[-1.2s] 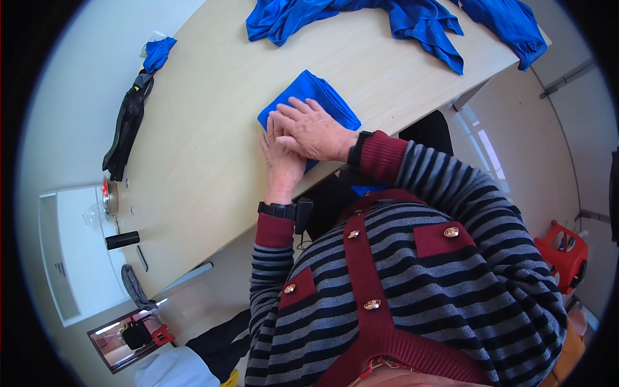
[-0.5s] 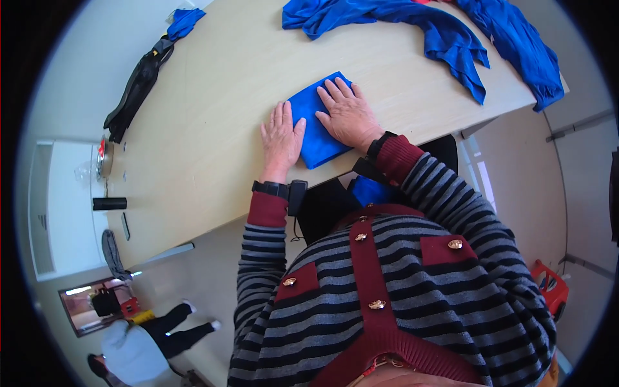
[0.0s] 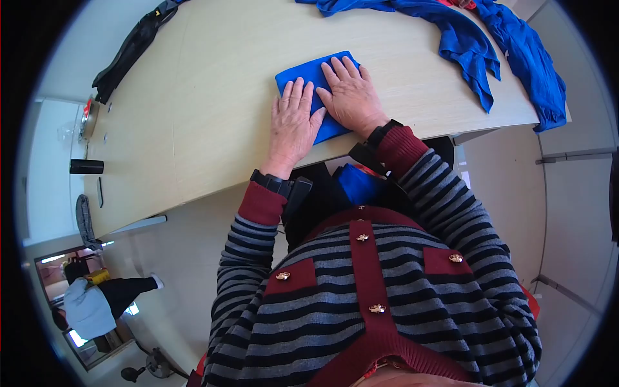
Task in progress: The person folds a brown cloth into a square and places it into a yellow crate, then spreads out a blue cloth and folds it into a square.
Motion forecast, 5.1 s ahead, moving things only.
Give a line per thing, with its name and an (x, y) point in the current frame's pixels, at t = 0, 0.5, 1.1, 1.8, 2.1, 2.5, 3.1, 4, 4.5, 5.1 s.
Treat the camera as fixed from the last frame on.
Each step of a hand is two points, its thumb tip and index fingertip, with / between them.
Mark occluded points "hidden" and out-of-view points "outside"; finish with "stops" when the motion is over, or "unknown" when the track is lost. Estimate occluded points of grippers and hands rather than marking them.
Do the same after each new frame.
folded blue cloth: (321, 98) (322, 98) (329, 94) (327, 97) (326, 97) (330, 98) (327, 95) (324, 93) (333, 94) (296, 105)
left hand: (321, 110)/(309, 82) (315, 121)/(299, 93) (310, 124)/(296, 98) (304, 122)/(295, 98) (305, 95)/(298, 72) (315, 93)/(307, 72) (316, 106)/(306, 82) (305, 115)/(300, 92) (314, 84)/(309, 64) (269, 117)/(255, 104)
right hand: (320, 88)/(327, 63) (322, 88)/(327, 64) (293, 115)/(295, 86) (338, 85)/(349, 63) (325, 91)/(332, 64) (321, 95)/(324, 71) (340, 88)/(343, 65) (340, 95)/(343, 71) (359, 119)/(361, 101) (306, 102)/(311, 88)

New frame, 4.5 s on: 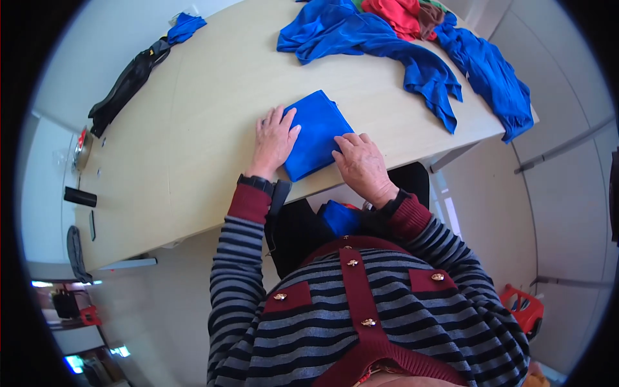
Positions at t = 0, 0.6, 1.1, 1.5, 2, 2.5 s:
folded blue cloth: (313, 134) (282, 146) (284, 144) (285, 144) (285, 147) (287, 148)
left hand: (297, 126)/(292, 109) (259, 157)/(247, 146) (281, 140)/(276, 120) stops
right hand: (337, 154)/(338, 139) (291, 143)/(295, 130) (286, 140)/(287, 118) (289, 130)/(291, 109) (291, 133)/(295, 113) (293, 135)/(296, 114)

